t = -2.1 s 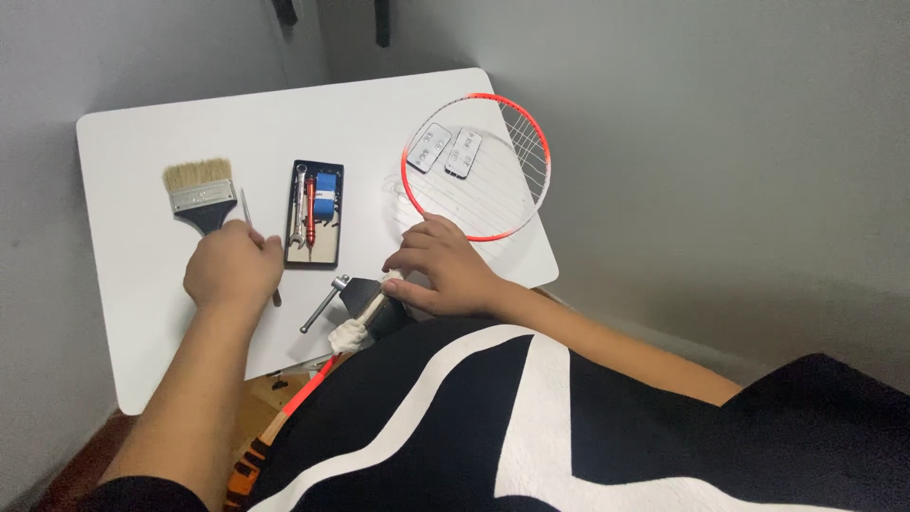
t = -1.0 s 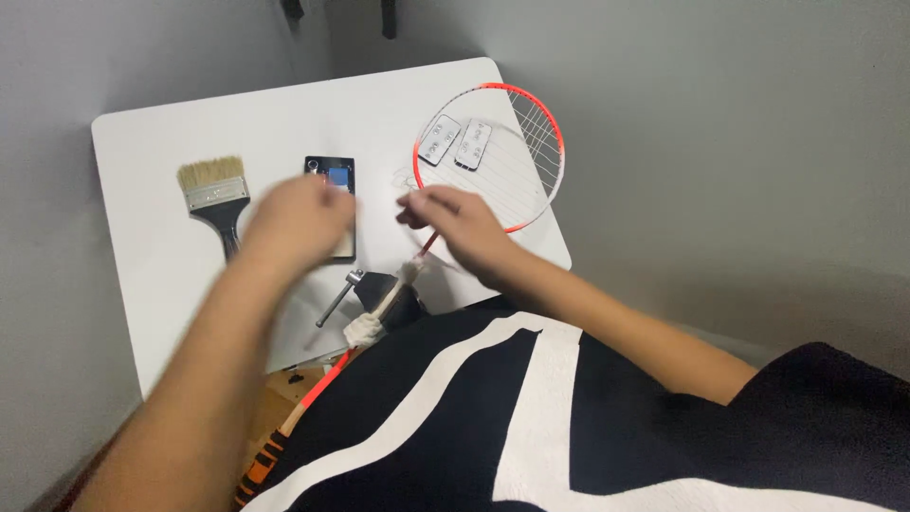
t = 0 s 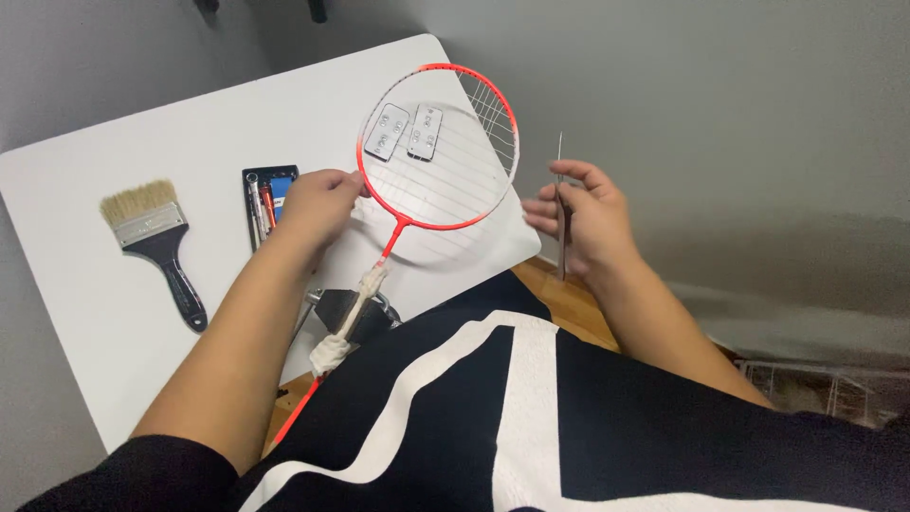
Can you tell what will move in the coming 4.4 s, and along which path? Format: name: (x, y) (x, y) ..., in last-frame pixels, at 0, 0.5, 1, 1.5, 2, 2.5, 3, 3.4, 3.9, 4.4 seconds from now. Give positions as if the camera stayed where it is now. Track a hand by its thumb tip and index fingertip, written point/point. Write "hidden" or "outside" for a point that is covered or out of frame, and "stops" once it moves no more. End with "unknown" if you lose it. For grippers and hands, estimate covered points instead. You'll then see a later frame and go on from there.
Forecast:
metal tweezers: (562, 208) (622, 156) (573, 166) (571, 179) (563, 174) (549, 156) (549, 162) (507, 176) (506, 179) (514, 176)
left hand: (358, 178)/(361, 195) (324, 163)/(319, 180) (351, 168)/(339, 170) (367, 174)/(352, 202) (363, 175)/(344, 208) (361, 177)/(342, 210) (352, 172)/(342, 207) (353, 174)/(346, 212) stops
right hand: (563, 183)/(554, 165) (608, 137)/(593, 143) (540, 172)/(516, 175) (530, 180)/(517, 172) (525, 182)/(513, 178) (522, 173)/(517, 180) (506, 177)/(495, 181) (472, 199)/(470, 208) (469, 203)/(465, 208) (479, 201)/(475, 209)

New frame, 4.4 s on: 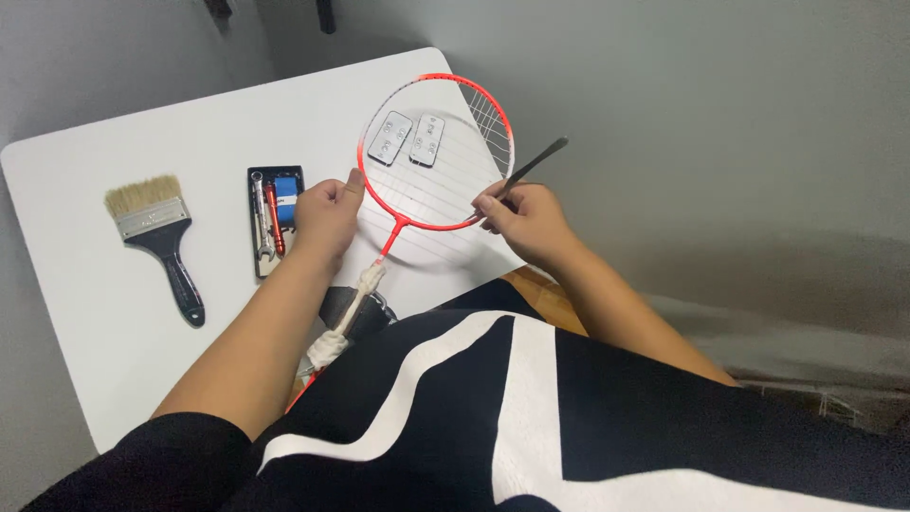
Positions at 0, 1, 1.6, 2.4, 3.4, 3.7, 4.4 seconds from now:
metal tweezers: (516, 176) (528, 192) (528, 191) (531, 171) (531, 171) stops
right hand: (481, 200)/(477, 208) (492, 206)/(480, 206) (492, 204)/(481, 207) (499, 186)/(487, 195) (498, 189)/(491, 195) (500, 184)/(490, 187) (505, 186)/(496, 192)

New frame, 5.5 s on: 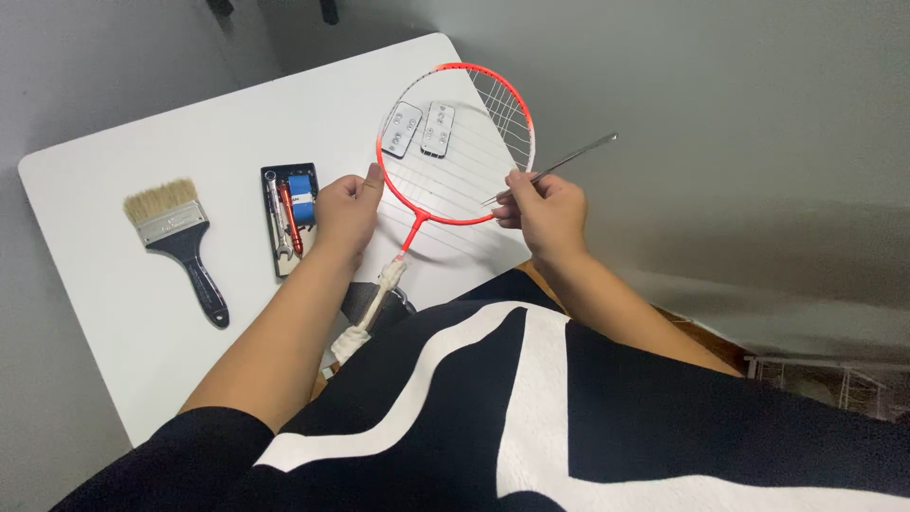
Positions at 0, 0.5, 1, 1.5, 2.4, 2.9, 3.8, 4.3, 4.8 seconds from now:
metal tweezers: (550, 168) (549, 170) (551, 163) (541, 166) (530, 167) (537, 165) (531, 161) (553, 148) (480, 248)
right hand: (514, 172)/(506, 184) (514, 171)/(506, 185) (519, 172)/(510, 178) (505, 170)/(497, 182) (498, 180)/(489, 185) (505, 169)/(497, 179) (496, 169)/(489, 180) (520, 161)/(509, 177) (456, 256)/(473, 273)

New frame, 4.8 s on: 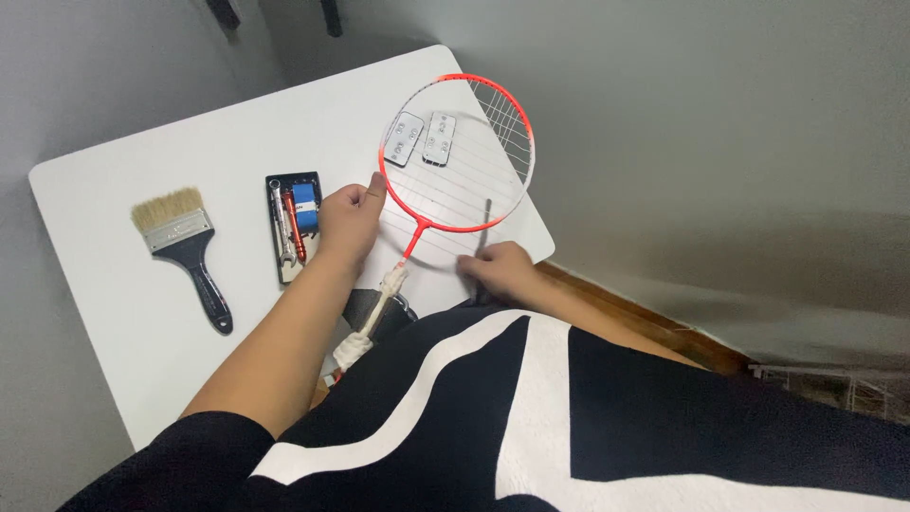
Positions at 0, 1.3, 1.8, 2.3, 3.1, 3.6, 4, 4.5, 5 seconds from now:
metal tweezers: (482, 252) (446, 246) stops
right hand: (458, 260)/(475, 277) (484, 207)/(484, 215) (476, 212)/(471, 211) (474, 207)/(475, 209) (484, 212)/(476, 216) (482, 221)/(474, 225) (473, 222)/(470, 219) (470, 210)/(469, 212) (476, 201)/(478, 206)

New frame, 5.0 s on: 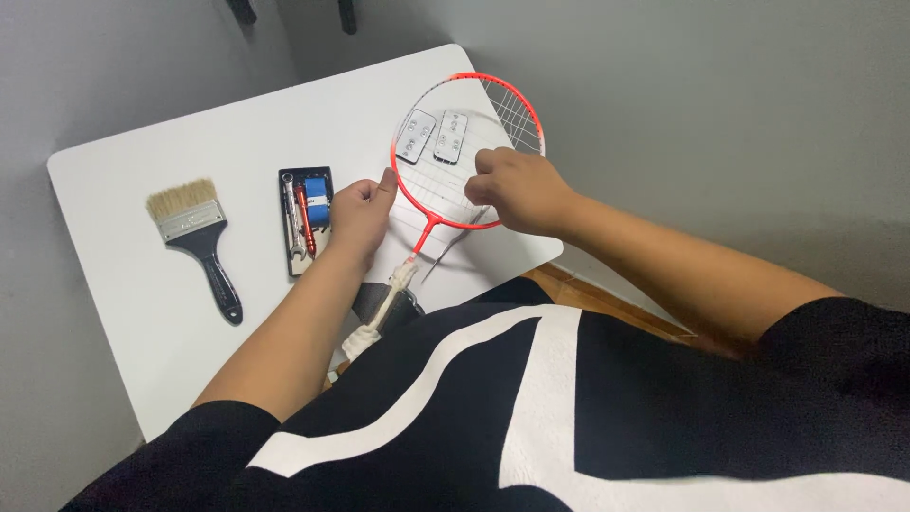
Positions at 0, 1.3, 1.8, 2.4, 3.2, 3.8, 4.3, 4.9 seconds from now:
right hand: (482, 198)/(485, 204) (471, 201)/(472, 202) (473, 201)/(474, 194) (478, 193)/(479, 197) (460, 203)/(461, 194) (452, 204)/(458, 200) (457, 204)/(455, 198) (444, 196)/(444, 184)

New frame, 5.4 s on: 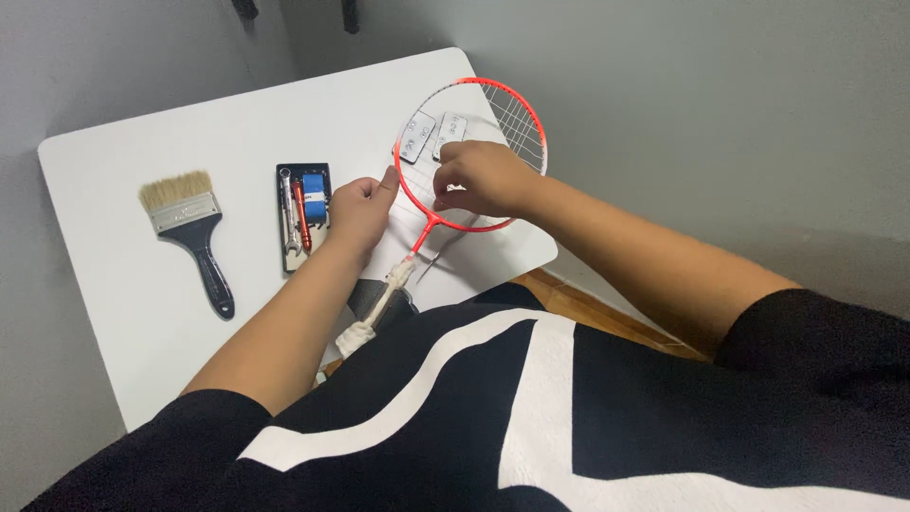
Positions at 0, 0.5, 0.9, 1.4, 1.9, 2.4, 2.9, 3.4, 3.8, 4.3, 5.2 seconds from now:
left hand: (396, 169)/(383, 210) (395, 166)/(386, 207) (396, 169)/(387, 208) (398, 168)/(387, 208) (398, 169)/(387, 209) (393, 169)/(381, 206) (394, 167)/(388, 205) (395, 165)/(392, 202) (396, 168)/(394, 198) (391, 168)/(400, 193) (389, 174)/(396, 204)
right hand: (440, 207)/(447, 198) (439, 194)/(452, 193) (441, 191)/(452, 189) (441, 187)/(454, 186) (437, 197)/(438, 178) (510, 156)/(505, 148) (533, 205)/(523, 209) (530, 208)/(501, 223) (510, 218)/(500, 224) (500, 225)/(495, 243) (495, 217)/(491, 256)

